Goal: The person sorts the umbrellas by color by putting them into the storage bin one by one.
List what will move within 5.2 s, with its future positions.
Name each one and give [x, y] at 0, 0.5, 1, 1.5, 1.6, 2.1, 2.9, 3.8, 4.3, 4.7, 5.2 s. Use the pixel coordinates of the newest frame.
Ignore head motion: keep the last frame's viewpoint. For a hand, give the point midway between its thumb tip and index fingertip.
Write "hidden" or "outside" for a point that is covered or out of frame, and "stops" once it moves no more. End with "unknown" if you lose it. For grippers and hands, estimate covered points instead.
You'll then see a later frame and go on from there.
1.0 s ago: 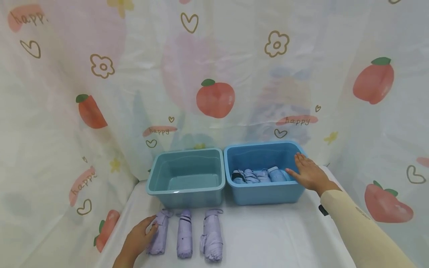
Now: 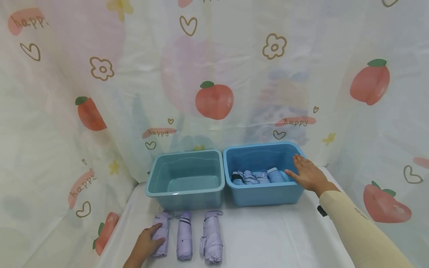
lavender folded umbrella: [161, 237] [162, 236] [152, 236] [123, 207] [122, 199] [145, 173] [183, 170] [200, 182] [200, 183] [201, 184] [210, 185]
left hand: [171, 230] [173, 231] [162, 231] [134, 204] [134, 197] [156, 172] [194, 172] [209, 182] [205, 186] [210, 187] [218, 187]

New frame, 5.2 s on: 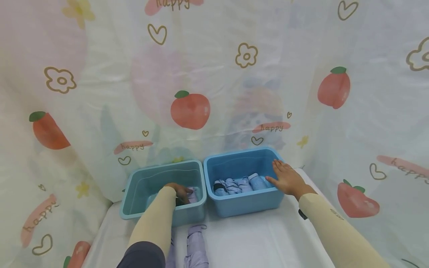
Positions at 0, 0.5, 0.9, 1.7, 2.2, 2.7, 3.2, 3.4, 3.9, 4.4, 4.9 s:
slim lavender folded umbrella: [172, 255] [172, 255] [172, 255] [172, 255] [172, 255] [172, 255] [171, 257] [171, 257] [157, 257] [140, 243] [140, 210]
left hand: [200, 197] [202, 196] [192, 185] [172, 198] [168, 222] [171, 248] [185, 244] [185, 245] [172, 247] [158, 234] [156, 204]

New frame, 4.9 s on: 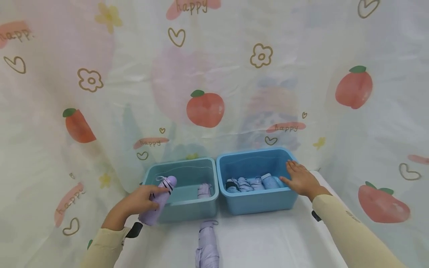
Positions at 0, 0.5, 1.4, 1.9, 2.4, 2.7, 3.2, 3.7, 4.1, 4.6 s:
slim lavender folded umbrella: [158, 201] [169, 184] [183, 190] [192, 194] stops
left hand: [172, 197] [183, 181] [195, 191] [199, 194] [207, 196] [207, 193] [202, 185] [199, 184] [192, 198] [200, 230]

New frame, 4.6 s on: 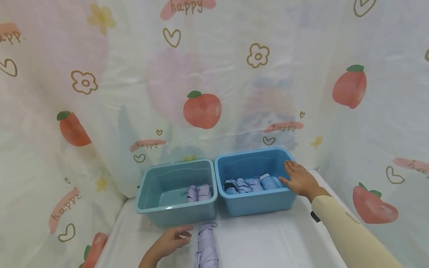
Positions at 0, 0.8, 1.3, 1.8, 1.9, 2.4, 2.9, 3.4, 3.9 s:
thick lavender folded umbrella: [207, 249] [210, 249] [213, 248] [204, 245] [199, 244] [167, 240] [153, 218] [155, 189] [162, 182]
left hand: [199, 232] [217, 246] [225, 243] [214, 240] [210, 239] [179, 239] [167, 216] [168, 188] [176, 182]

